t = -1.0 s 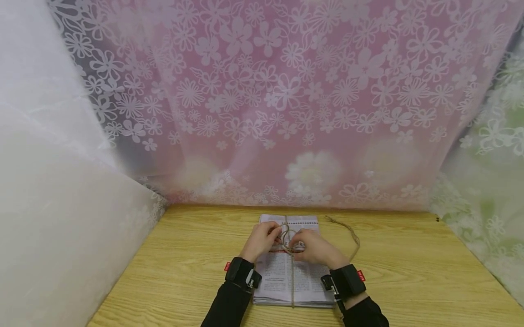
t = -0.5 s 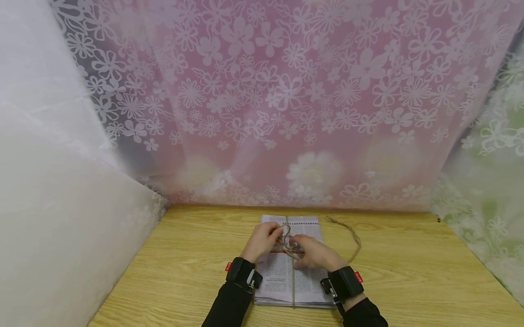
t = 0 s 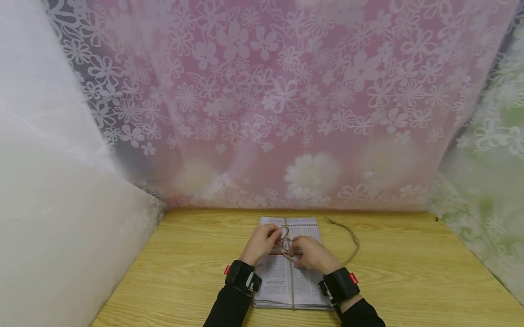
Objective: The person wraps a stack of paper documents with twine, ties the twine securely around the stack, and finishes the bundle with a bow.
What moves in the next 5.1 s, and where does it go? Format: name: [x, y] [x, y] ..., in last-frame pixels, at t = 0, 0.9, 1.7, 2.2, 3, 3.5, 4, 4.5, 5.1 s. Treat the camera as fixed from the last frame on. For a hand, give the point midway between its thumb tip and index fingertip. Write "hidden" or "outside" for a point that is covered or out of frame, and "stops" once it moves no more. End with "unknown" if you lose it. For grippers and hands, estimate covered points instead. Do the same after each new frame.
left hand: [285, 234] [286, 234] [287, 234] [288, 239] [290, 253] [285, 253] [291, 254] stops
right hand: [296, 261] [296, 247] [291, 237] [295, 231] [299, 242] stops

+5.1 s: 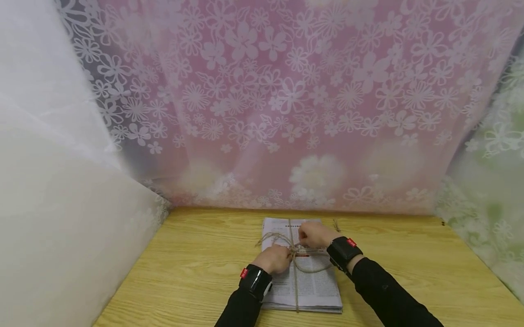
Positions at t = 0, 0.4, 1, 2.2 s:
right hand: [304, 244] [298, 245] [304, 246] [307, 227]

